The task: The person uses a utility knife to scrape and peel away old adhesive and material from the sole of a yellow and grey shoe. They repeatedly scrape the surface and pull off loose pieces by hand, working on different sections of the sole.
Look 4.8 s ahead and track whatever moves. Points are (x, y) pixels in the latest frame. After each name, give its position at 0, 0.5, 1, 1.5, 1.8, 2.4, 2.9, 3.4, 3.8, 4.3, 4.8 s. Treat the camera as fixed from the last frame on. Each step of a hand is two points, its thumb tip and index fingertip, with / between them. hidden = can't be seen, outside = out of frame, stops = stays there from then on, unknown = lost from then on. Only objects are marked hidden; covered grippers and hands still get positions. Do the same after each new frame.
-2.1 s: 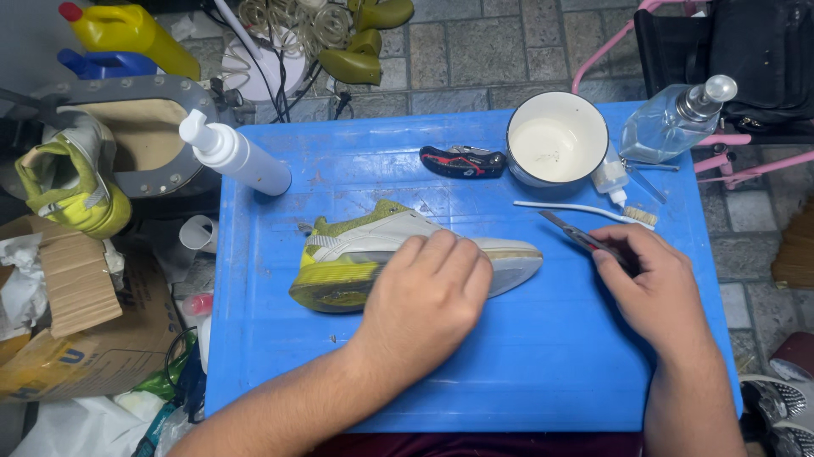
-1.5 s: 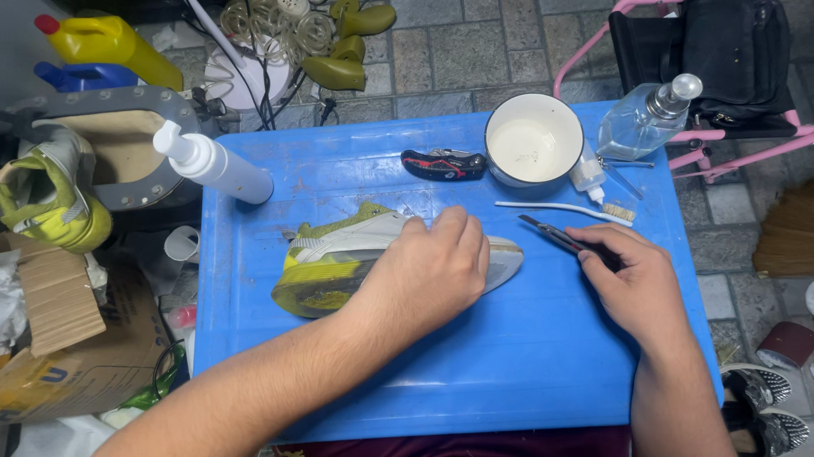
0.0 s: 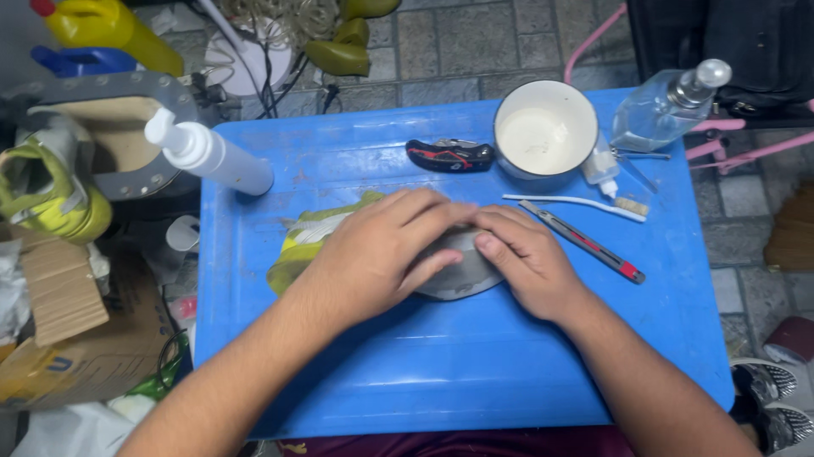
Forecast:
slim grey and red utility knife: (582, 241) (582, 241) (582, 241) (582, 241) (582, 241) (582, 241) (582, 241) (559, 238) (574, 241) (570, 244) (497, 310)
left hand: (453, 262)/(465, 215) (453, 248)/(461, 223) (454, 243)/(452, 229) (457, 276)/(437, 247) (414, 259)/(386, 251) (418, 238)/(412, 219) (379, 286)/(363, 202) (392, 292)/(375, 208) (380, 296)/(375, 213) (379, 301)/(363, 229) (397, 307)/(366, 228)
right hand: (482, 239)/(462, 218) (481, 237)/(463, 216) (483, 241)/(463, 223) (484, 237)/(462, 219) (482, 239)/(462, 217) (506, 234)/(492, 210) (507, 214)/(492, 199) (527, 237)/(534, 217) (574, 256)/(591, 241) (576, 267)/(570, 231) (487, 321)/(480, 295)

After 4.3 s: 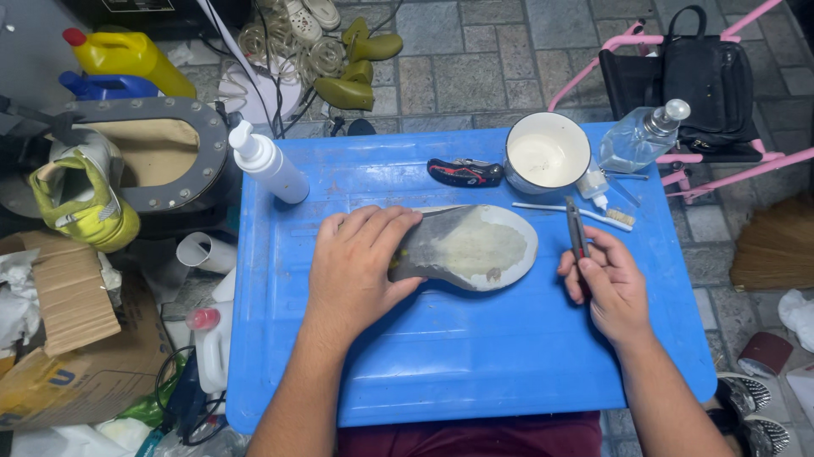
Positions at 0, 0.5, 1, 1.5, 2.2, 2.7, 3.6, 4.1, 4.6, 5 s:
slim grey and red utility knife: (579, 244) (522, 295) (476, 294) (477, 284) (482, 290) (472, 292) (462, 288) (472, 285) (473, 282) (558, 275)
left hand: (421, 283)/(415, 214) (438, 288)/(416, 215) (427, 299)/(421, 218) (426, 298)/(420, 218) (424, 300)/(419, 219) (424, 298)/(419, 219) (424, 297)/(419, 217) (424, 298)/(418, 218) (424, 298)/(419, 218) (425, 286)/(422, 274)
right hand: (586, 262)/(579, 231) (513, 306)/(508, 281) (460, 301)/(455, 276) (467, 304)/(435, 271) (462, 293)/(441, 264) (457, 298)/(436, 267) (452, 296)/(438, 264) (449, 297)/(433, 270) (459, 285)/(444, 257) (543, 283)/(546, 258)

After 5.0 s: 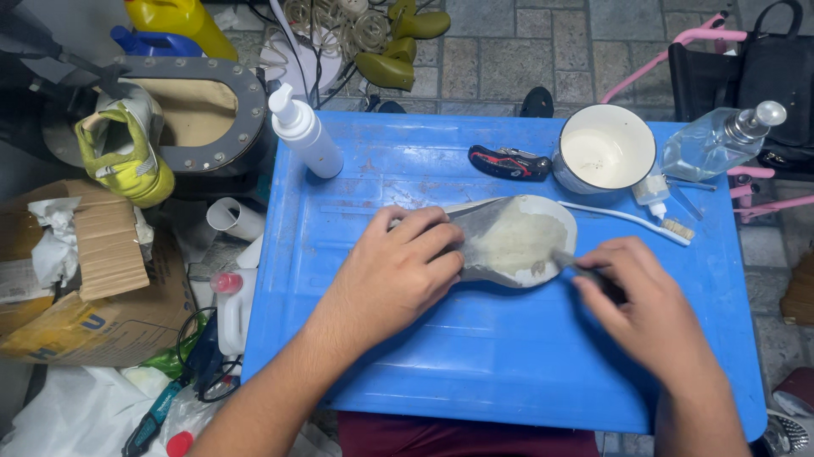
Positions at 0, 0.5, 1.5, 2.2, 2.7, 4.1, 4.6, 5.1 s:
slim grey and red utility knife: (598, 279) (622, 268) (532, 289) (524, 289) (523, 287) (547, 295) (548, 297) (584, 281)
left hand: (452, 278)/(450, 264) (462, 276)/(459, 252) (462, 250)/(458, 239) (465, 251)/(460, 239) (466, 254)/(464, 236) (485, 248)/(491, 239) (498, 268)/(492, 250) (503, 275)/(492, 256)
right hand: (579, 286)/(585, 260) (612, 276)/(623, 250) (510, 291)/(515, 264) (505, 292)/(490, 254) (506, 290)/(496, 254) (523, 289)/(530, 265) (526, 290)/(531, 266) (567, 283)/(579, 262)

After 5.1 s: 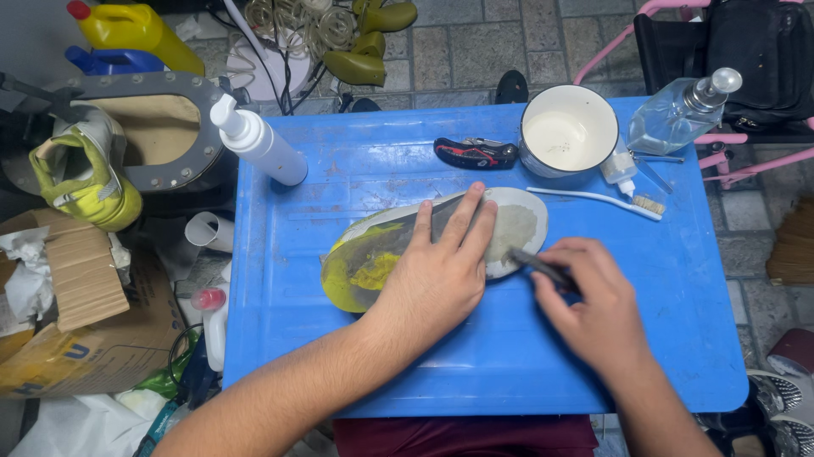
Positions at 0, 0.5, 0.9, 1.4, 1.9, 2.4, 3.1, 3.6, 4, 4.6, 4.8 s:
yellow and grey shoe with worn sole: (434, 246) (434, 240) (434, 238) (437, 238) (435, 242) (434, 241) (430, 242) (433, 242) (426, 242) (429, 266) (423, 264)
slim grey and red utility knife: (556, 275) (589, 268) (607, 287) stops
left hand: (471, 277)/(460, 258) (466, 254)/(470, 220) (466, 262)/(462, 221) (427, 241)/(425, 219) (431, 245)/(421, 239) (428, 244)/(421, 233) (428, 239)/(422, 228) (434, 246)/(426, 233) (417, 256)/(427, 238) (344, 270)/(350, 255) (337, 291)/(331, 260)
right hand: (538, 279)/(547, 257) (570, 272)/(578, 245) (481, 275)/(480, 250) (462, 276)/(464, 260) (456, 266)/(466, 261) (476, 264)/(481, 246) (455, 273)/(457, 260) (463, 256)/(473, 248) (532, 236)/(522, 247) (495, 240)/(499, 203) (500, 229)/(502, 197)

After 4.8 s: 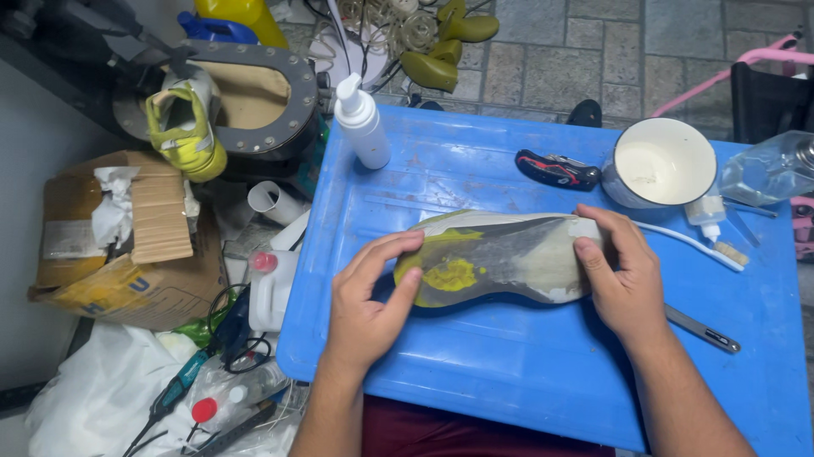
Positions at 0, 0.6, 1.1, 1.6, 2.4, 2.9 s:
left hand: (416, 269)/(417, 238) (443, 250)/(435, 222) (449, 269)/(447, 248) (451, 261)/(445, 234) (439, 246)/(436, 231) (416, 238)/(412, 211)
right hand: (577, 239)/(583, 209) (575, 237)/(580, 209) (576, 238)/(581, 214) (578, 243)/(582, 224) stops

